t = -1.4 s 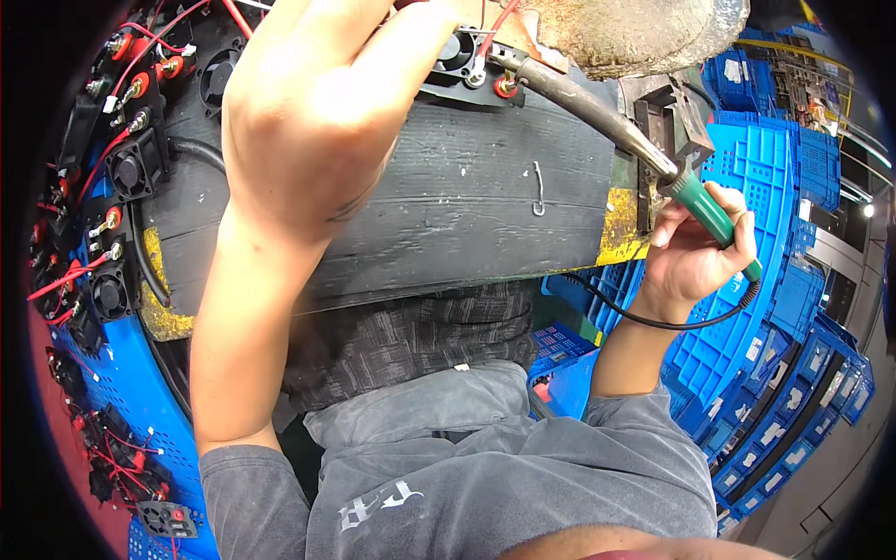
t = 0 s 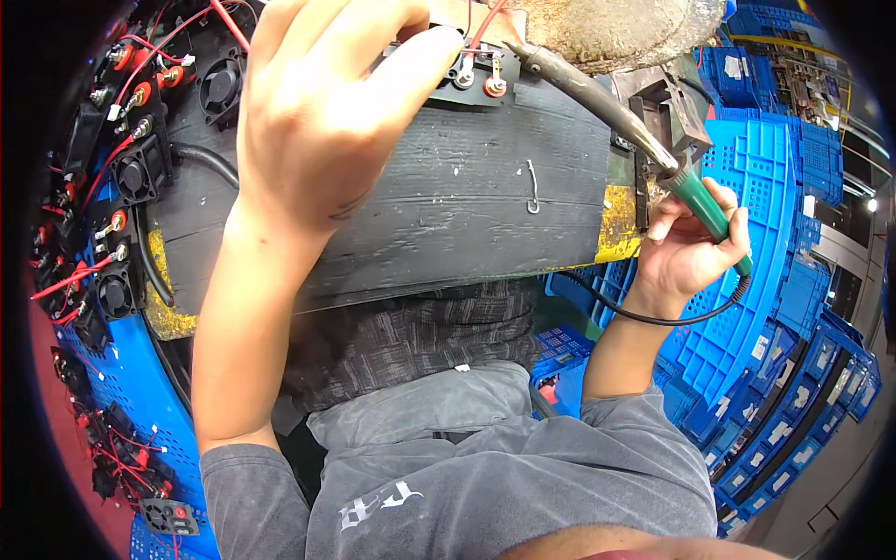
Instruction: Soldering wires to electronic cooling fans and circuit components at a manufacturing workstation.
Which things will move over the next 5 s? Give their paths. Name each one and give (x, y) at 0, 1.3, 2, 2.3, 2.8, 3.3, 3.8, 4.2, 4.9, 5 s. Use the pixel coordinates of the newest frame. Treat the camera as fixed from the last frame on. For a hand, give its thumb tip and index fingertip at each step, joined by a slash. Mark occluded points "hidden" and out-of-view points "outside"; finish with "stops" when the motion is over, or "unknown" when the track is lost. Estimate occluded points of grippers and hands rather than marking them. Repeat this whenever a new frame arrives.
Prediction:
green-handled soldering iron: (650, 146) (632, 153) (632, 150) (634, 154) (635, 160) (635, 162) (633, 152) stops
silver solder wire: (479, 49) outside outside outside outside outside outside stops
left hand: (429, 59)/(464, 29) (447, 55)/(475, 31) unknown
right hand: (746, 215)/(709, 181) (721, 206)/(684, 179) (722, 201)/(685, 173) (723, 201)/(686, 177) (725, 204)/(688, 184) (726, 205)/(689, 186) (721, 195)/(684, 172) stops

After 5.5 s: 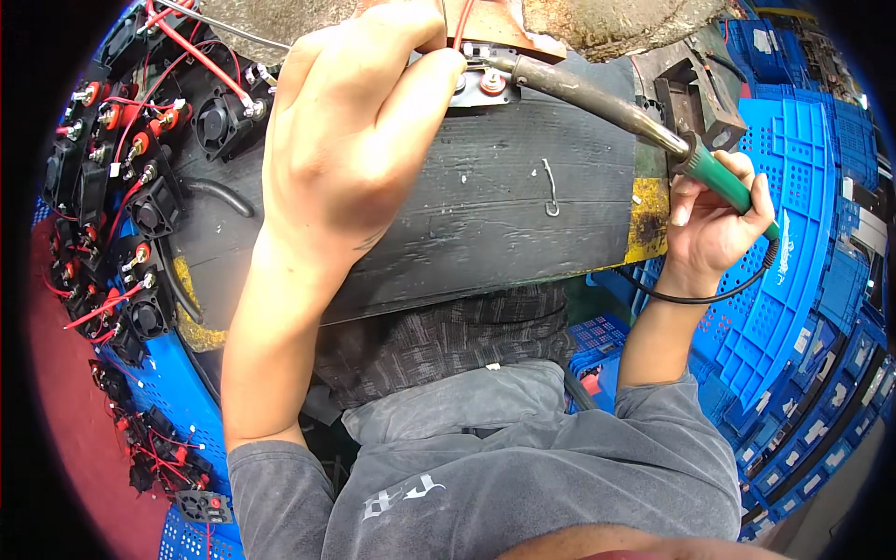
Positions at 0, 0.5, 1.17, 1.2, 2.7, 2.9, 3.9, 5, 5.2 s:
green-handled soldering iron: (664, 137) (665, 137) (676, 133) (675, 135) (694, 199) (691, 190) (728, 265) (595, 65) (599, 102)
silver solder wire: (252, 35) (234, 42) (245, 100) stops
black fan panel with red wire: (469, 78) (469, 78) (459, 74) (457, 74) (517, 247) (249, 334) (187, 253) stops
left hand: (426, 74)/(463, 48) (421, 72)/(459, 46) (415, 72)/(442, 18) (409, 77)/(434, 22) (439, 257)/(527, 212) (252, 355)/(173, 332) (197, 323)/(150, 308) (124, 445)/(98, 450) (107, 424)/(85, 428)
right hand: (764, 179)/(722, 157) (764, 179)/(720, 159) (770, 190)/(733, 159) (768, 194)/(732, 163) (747, 278)/(729, 247) (742, 271)/(724, 243) (768, 321)/(749, 302) (763, 194)/(724, 144) (748, 207)/(716, 165)

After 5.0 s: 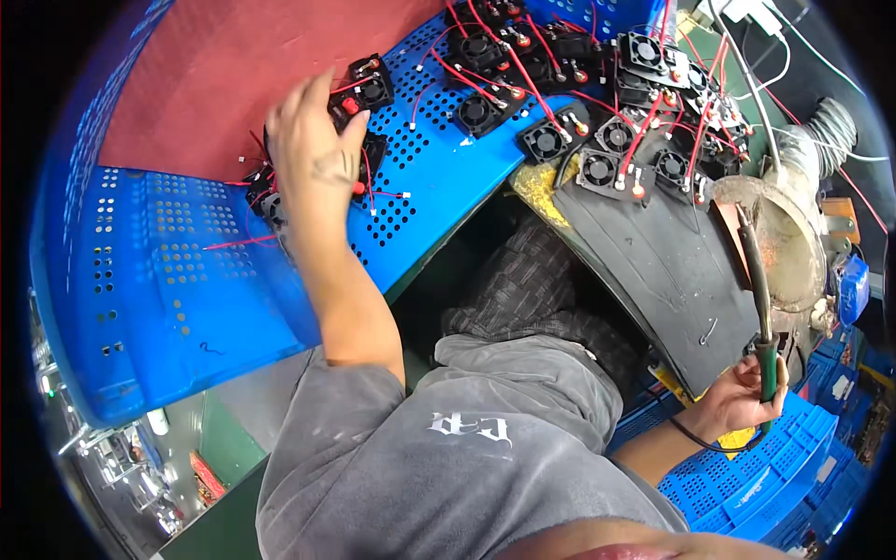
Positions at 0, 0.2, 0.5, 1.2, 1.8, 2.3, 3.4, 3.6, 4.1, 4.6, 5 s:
green-handled soldering iron: (762, 301) (749, 316) (743, 340) (738, 356) (734, 383) (732, 453) (736, 427) (736, 417) (742, 404) (724, 423) (732, 431)
silver solder wire: (692, 175) (692, 175) (692, 175) (692, 175) (692, 175) (692, 175) (692, 175) (692, 175) (704, 137) (713, 127) (650, 170)
black fan panel with red wire: (360, 88) (360, 88) (366, 87) (360, 61) (474, 52) (709, 320) (735, 263) stops
left hand: (354, 109)/(333, 70) (338, 83)/(314, 50) (390, 85)/(347, 77) (361, 66)/(355, 63) (452, 65)/(454, 23) (692, 319)/(720, 304) (713, 246)/(745, 234) (703, 239)/(736, 223) (685, 222)/(693, 215) (702, 241)/(695, 234) (619, 308)/(610, 310)
right hand: (781, 391)/(780, 359) (769, 403)/(769, 373) (756, 417)/(757, 390) (752, 424)/(753, 398) (742, 452)/(747, 426) (711, 517)/(721, 496) (732, 495)/(739, 471) (741, 480)/(747, 453) (744, 470)/(749, 445) (729, 481)/(729, 462) (727, 489)/(728, 472)

